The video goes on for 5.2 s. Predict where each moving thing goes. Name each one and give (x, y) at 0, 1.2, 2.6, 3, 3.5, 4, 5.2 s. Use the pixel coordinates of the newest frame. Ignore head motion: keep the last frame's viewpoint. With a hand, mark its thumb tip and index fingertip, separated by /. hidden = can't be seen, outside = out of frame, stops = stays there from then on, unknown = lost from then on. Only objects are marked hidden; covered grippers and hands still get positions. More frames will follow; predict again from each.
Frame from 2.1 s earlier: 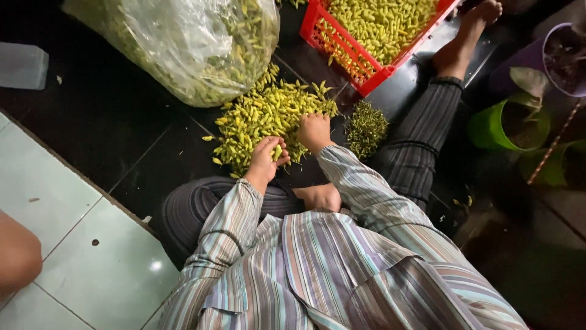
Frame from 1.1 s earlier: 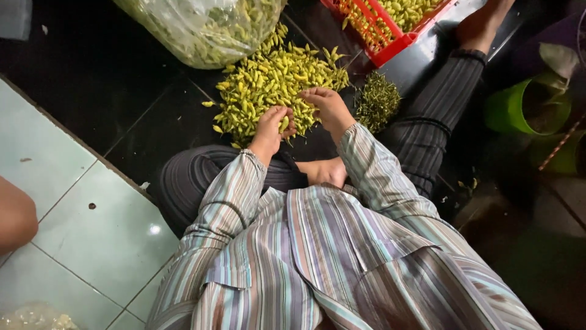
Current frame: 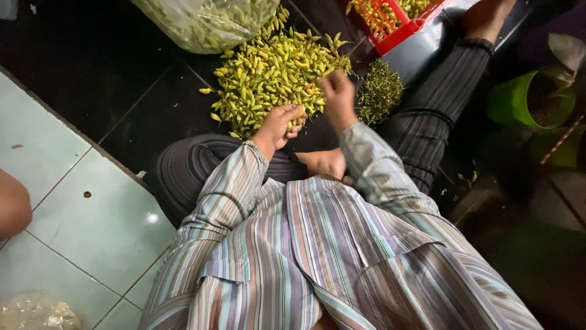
right hand: (319, 78)/(324, 84) (299, 105)/(308, 110) (315, 107)/(316, 100) (304, 116)/(304, 112) (330, 102)/(331, 102) (317, 106)/(323, 102) (303, 113)/(305, 111)

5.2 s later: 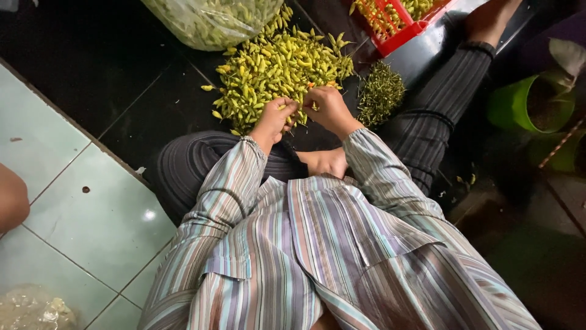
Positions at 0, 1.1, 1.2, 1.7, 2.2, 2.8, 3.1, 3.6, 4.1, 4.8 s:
right hand: (305, 108)/(308, 107) (322, 93)/(321, 91) (313, 92)/(314, 89) (305, 99)/(306, 104) (333, 88)/(335, 94) (320, 101)/(323, 96) (323, 94)/(324, 89) (308, 96)/(310, 98) (304, 100)/(308, 104) (334, 104)/(338, 102)

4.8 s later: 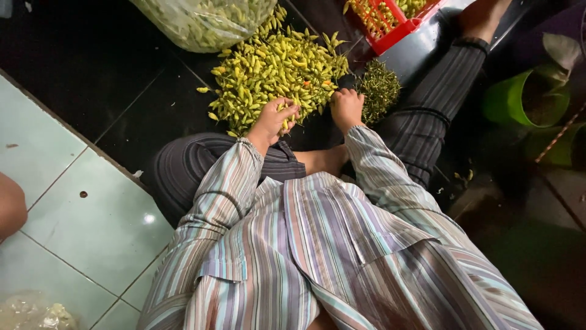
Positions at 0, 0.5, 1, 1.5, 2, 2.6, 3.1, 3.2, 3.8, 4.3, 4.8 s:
left hand: (296, 105)/(294, 104) (298, 109)/(296, 109) (300, 107)/(294, 107) (296, 109)/(290, 108) (286, 110)/(281, 105) outside (285, 33)/(292, 41) (256, 84)/(263, 83) (270, 105)/(270, 104) (283, 116)/(282, 111) (290, 131)/(288, 128)
right hand: (331, 104)/(335, 102) (310, 118)/(310, 119) (310, 104)/(314, 111) (305, 100)/(311, 107) (364, 94)/(377, 85) (367, 84)/(369, 78) (358, 74)/(358, 70) (344, 80)/(343, 78) (327, 88)/(333, 86) (314, 102)/(313, 97) (289, 120)/(296, 125)

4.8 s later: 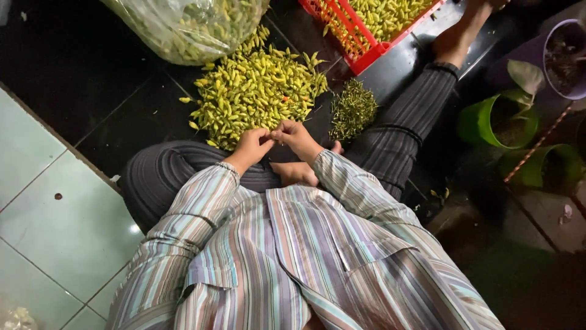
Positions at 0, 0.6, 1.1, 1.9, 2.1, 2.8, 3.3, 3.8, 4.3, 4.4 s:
left hand: (272, 144)/(270, 141) (265, 140)/(269, 139) (269, 139)/(270, 137) (275, 144)/(272, 148) (267, 132)/(269, 137) (268, 137)/(272, 144) (270, 138)/(271, 144) (276, 127)/(276, 124) (279, 133)/(276, 134) (280, 134)/(278, 133)
right hand: (271, 133)/(278, 138) (314, 111)/(316, 106) (301, 110)/(302, 109) (293, 126)/(298, 126) (316, 114)/(320, 113) (305, 116)/(308, 110) (312, 105)/(312, 104) (279, 127)/(279, 122) (275, 129)/(276, 129) (278, 125)/(278, 127)

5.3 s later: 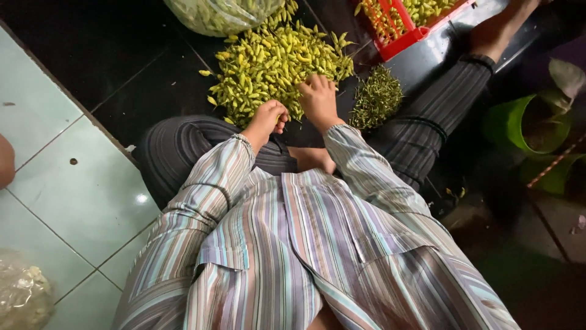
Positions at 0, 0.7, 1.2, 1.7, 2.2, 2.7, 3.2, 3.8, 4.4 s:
small bunch of green chili peppers: (280, 116) (291, 126) (287, 124) (286, 127) (293, 119) (291, 120) (288, 125) (286, 126) (287, 116)
left hand: (284, 108)/(286, 112) (297, 129)/(293, 131) (292, 124)/(293, 124) (289, 121)/(296, 120) (298, 121)/(296, 124) (296, 119)/(292, 123) (298, 114)/(297, 122) (296, 114)/(296, 118) (301, 117)/(297, 114)
right hand: (303, 95)/(302, 89) (299, 133)/(304, 132) (334, 107)/(337, 96) (329, 92)/(332, 90) (297, 115)/(304, 116) (299, 113)/(307, 119) (331, 113)/(334, 105) (325, 104)/(329, 105) (308, 105)/(308, 111)

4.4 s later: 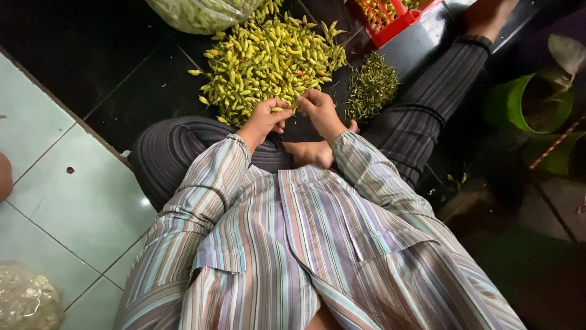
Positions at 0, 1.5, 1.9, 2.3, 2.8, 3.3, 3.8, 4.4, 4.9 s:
small bunch of green chili peppers: (277, 110) (277, 112) (280, 117) (276, 114) (276, 117) (274, 121) (275, 113) (279, 119) (276, 116)
left hand: (292, 110)/(288, 108) (288, 112)/(286, 111) (286, 120)/(285, 116) (288, 119)/(282, 114) (287, 110)/(286, 110) (285, 112)/(284, 113) (291, 118)/(285, 115) (291, 122)/(287, 123) (286, 113)/(286, 111)
right hand: (298, 98)/(299, 104) (293, 103)/(293, 107) (288, 116)/(291, 118) (331, 101)/(334, 102) (312, 104)/(323, 99) (315, 105)/(321, 102) (295, 106)/(300, 110) (310, 96)/(315, 99) (316, 102)/(322, 100)

